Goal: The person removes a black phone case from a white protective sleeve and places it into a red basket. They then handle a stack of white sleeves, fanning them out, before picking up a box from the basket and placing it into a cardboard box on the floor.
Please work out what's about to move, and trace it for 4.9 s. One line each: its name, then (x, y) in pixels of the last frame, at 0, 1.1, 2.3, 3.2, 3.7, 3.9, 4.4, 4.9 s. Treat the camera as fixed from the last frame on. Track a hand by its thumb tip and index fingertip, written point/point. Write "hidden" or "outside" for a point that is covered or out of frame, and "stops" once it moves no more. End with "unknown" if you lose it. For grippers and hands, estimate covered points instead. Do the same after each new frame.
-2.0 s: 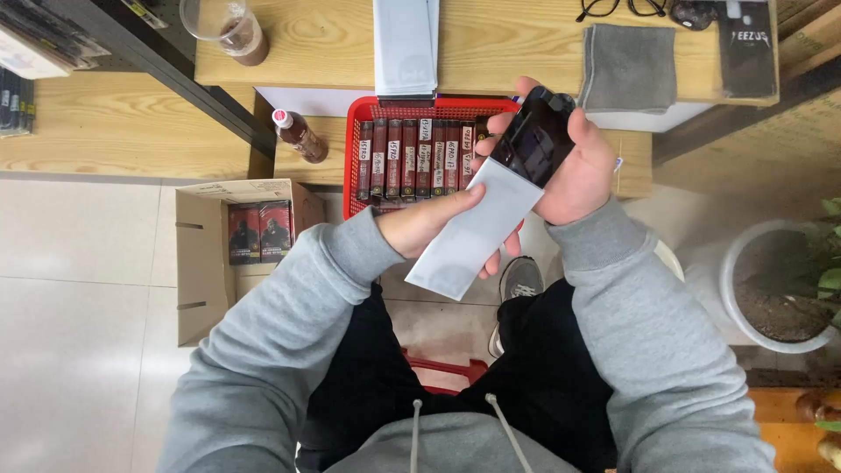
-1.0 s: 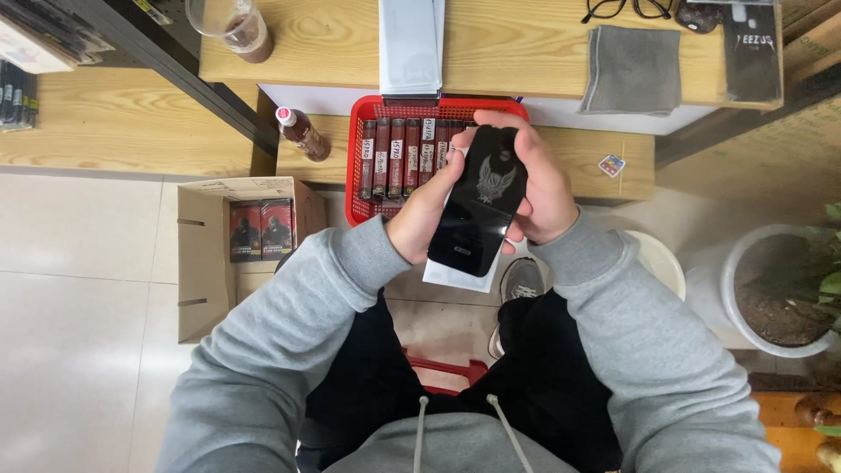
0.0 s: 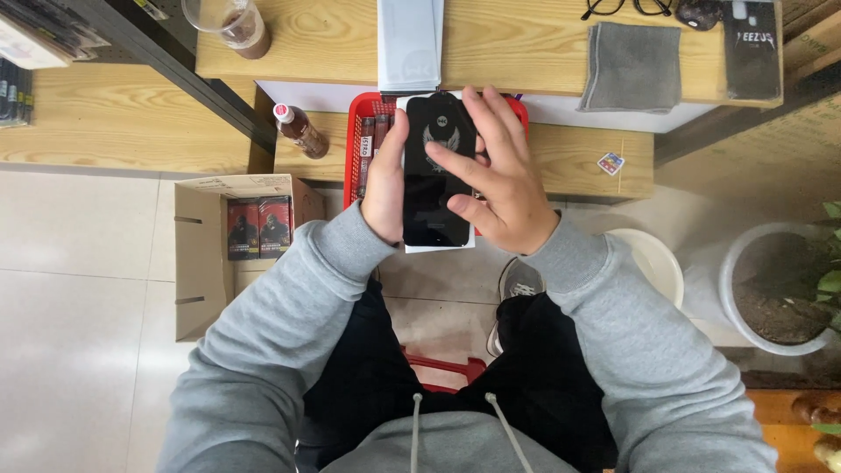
black screen protector with wing logo: (438, 171) (415, 150) (425, 158) (449, 194) (431, 166) (423, 156) (424, 156) (440, 184)
white protective sleeve: (435, 176) (412, 152) (422, 161) (442, 193) (429, 170) (420, 163) (421, 162) (437, 183)
left hand: (400, 108)/(472, 115) (369, 92)/(449, 115) (382, 100)/(461, 118) (435, 129)/(481, 135) (398, 104)/(458, 119) (381, 101)/(458, 116) (383, 99)/(459, 111) (412, 117)/(464, 109)
right hand: (455, 201)/(428, 146) (415, 276)/(384, 227) (406, 286)/(374, 229) (478, 180)/(467, 109) (424, 262)/(399, 192) (406, 277)/(376, 221) (411, 275)/(377, 222) (439, 228)/(413, 167)

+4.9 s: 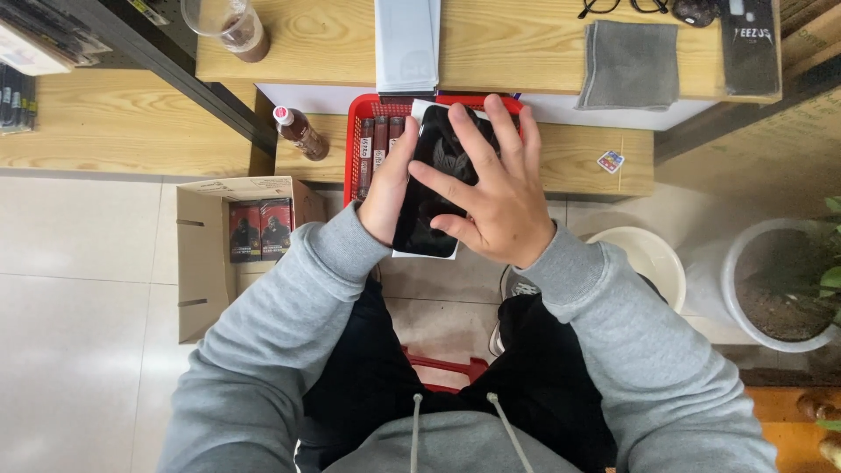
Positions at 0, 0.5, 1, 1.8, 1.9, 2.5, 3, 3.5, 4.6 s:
left hand: (409, 116)/(461, 108) (439, 138)/(476, 128) (430, 136)/(481, 128) (408, 128)/(469, 130) (403, 129)/(474, 136) (398, 126)/(467, 124) (415, 131)/(475, 140) (448, 143)/(476, 124) (439, 142)/(472, 129)
right hand: (437, 226)/(411, 165) (463, 197)/(448, 127) (467, 183)/(462, 111) (468, 174)/(472, 100) (467, 173)/(474, 100) (466, 170)/(477, 97) (467, 168)/(477, 97) (464, 177)/(467, 106) (464, 174)/(466, 105)

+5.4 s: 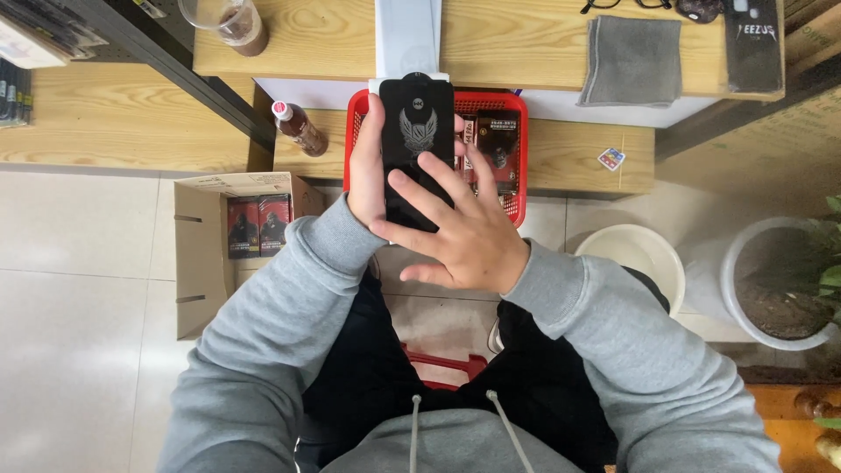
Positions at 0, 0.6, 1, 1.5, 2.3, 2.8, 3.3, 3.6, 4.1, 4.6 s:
black screen protector with wing logo: (418, 154) (441, 182) (436, 175) (426, 170) (442, 192) (415, 157) (436, 187) (435, 189) (430, 179) (409, 155)
white protective sleeve: (415, 158) (438, 180) (434, 174) (423, 171) (437, 189) (412, 164) (432, 185) (431, 186) (426, 179) (408, 161)
left hand: (370, 96)/(451, 113) (419, 117)/(475, 137) (410, 114)/(472, 140) (398, 106)/(472, 130) (429, 129)/(484, 156) (377, 91)/(458, 114) (425, 121)/(476, 150) (428, 124)/(479, 155) (414, 112)/(467, 113) (368, 95)/(442, 116)
right hand: (402, 281)/(372, 223) (474, 189)/(452, 115) (470, 198)/(461, 116) (410, 262)/(379, 205) (480, 175)/(475, 98) (419, 274)/(381, 220) (474, 191)/(451, 123) (482, 178)/(466, 107) (449, 206)/(434, 135) (411, 268)/(383, 207)

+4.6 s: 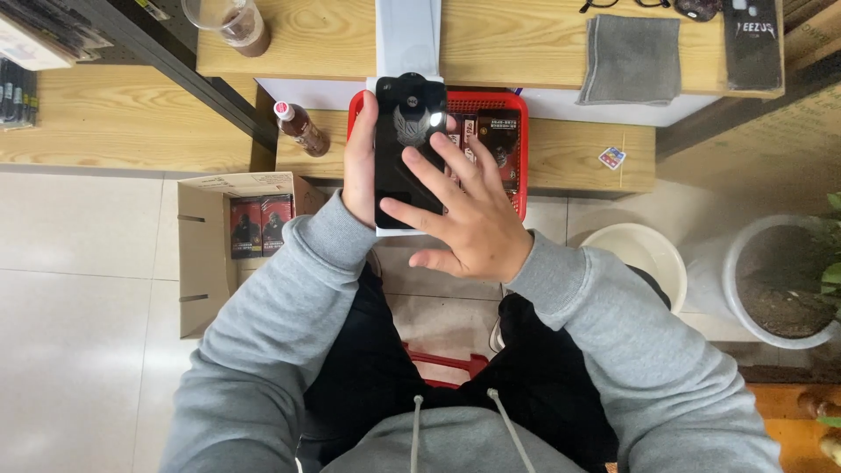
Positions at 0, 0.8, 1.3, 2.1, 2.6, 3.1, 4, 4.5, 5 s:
black screen protector with wing logo: (409, 152) (392, 144) (383, 138) (381, 137) (392, 148) (406, 155) (425, 168) (417, 160) (419, 169)
white protective sleeve: (407, 159) (396, 153) (387, 148) (384, 147) (391, 153) (403, 159) (416, 167) (399, 154) (404, 164)
left hand: (367, 93)/(440, 114) (345, 96)/(386, 77) (334, 92)/(377, 66) (331, 91)/(379, 64) (344, 91)/(396, 66) (362, 96)/(429, 75) (407, 112)/(458, 117) (400, 101)/(431, 90) (416, 109)/(443, 96)
right hand: (411, 265)/(383, 204) (412, 265)/(380, 211) (442, 252)/(411, 195) (444, 251)/(430, 186) (435, 225)/(431, 157) (442, 206)/(444, 137) (463, 183)/(467, 110) (419, 281)/(390, 229) (426, 261)/(399, 211)

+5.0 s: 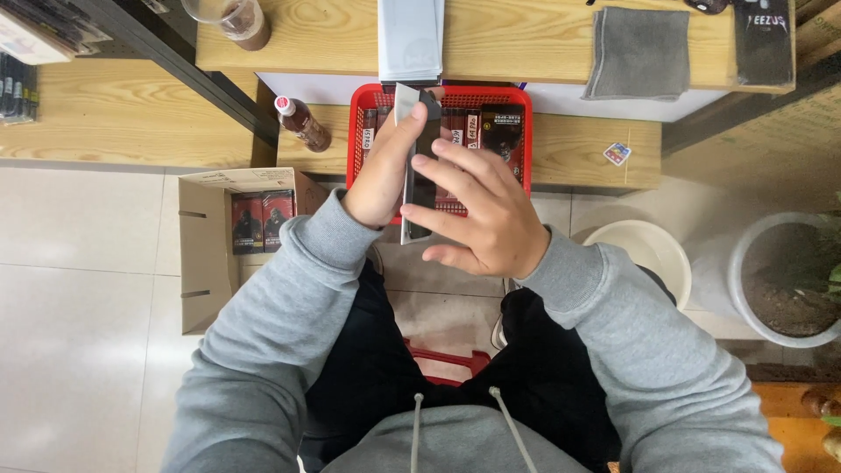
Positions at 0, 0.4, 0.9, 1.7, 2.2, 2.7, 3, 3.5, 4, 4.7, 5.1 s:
black screen protector with wing logo: (422, 166) (436, 178) (442, 189) (454, 183) (509, 182) (490, 182) (488, 182) stops
white protective sleeve: (406, 160) (420, 173) (430, 185) (433, 179) (446, 162) (444, 166) (445, 163) (451, 158) (448, 158) stops
left hand: (419, 104)/(446, 91) (436, 120)/(464, 97) (466, 162)/(481, 114) (482, 166)/(480, 102) (449, 134)/(454, 161) (459, 150)/(458, 159) (469, 159)/(469, 161) (460, 162)/(454, 164) (457, 163)/(448, 159) (458, 160)/(445, 149) (456, 160)/(445, 151)
right hand: (428, 259)/(401, 208) (447, 208)/(429, 154) (471, 176)/(456, 122) (475, 150)/(484, 91) (548, 125)/(526, 82) (489, 172)/(496, 110) (486, 178)/(497, 113) (483, 174)/(497, 112) (487, 172)/(501, 110) (485, 166)/(505, 107) (474, 181)/(494, 115)

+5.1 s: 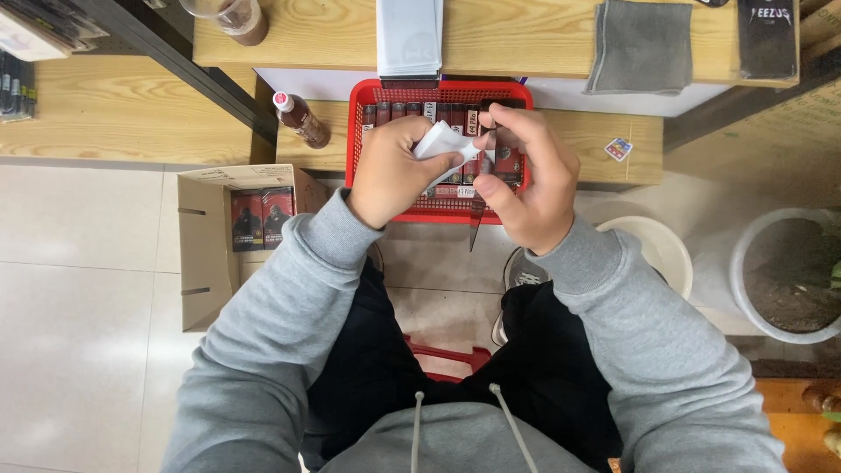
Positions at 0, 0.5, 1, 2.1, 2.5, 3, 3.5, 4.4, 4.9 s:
black screen protector with wing logo: (482, 180) (478, 183) (476, 187) (472, 201) (469, 211) (467, 212) (486, 205) (512, 195) (508, 188)
white protective sleeve: (443, 152) (444, 152) (443, 154) (441, 160) (437, 160) (437, 161) (441, 177) (445, 184) (445, 187)
left hand: (456, 156)/(444, 147) (456, 158)/(443, 151) (465, 164)/(451, 161) (461, 177)/(449, 171) (456, 176)/(443, 174) (455, 172)/(458, 167) (464, 172)/(458, 168) (473, 185)/(470, 170) (468, 178)/(476, 132)
right hand: (473, 177)/(493, 111) (466, 186)/(485, 116) (458, 203)/(471, 124) (454, 219)/(460, 139) (450, 234)/(448, 154) (449, 223)/(446, 150) (473, 207)/(471, 128) (518, 149)/(509, 89) (534, 139)/(519, 83)

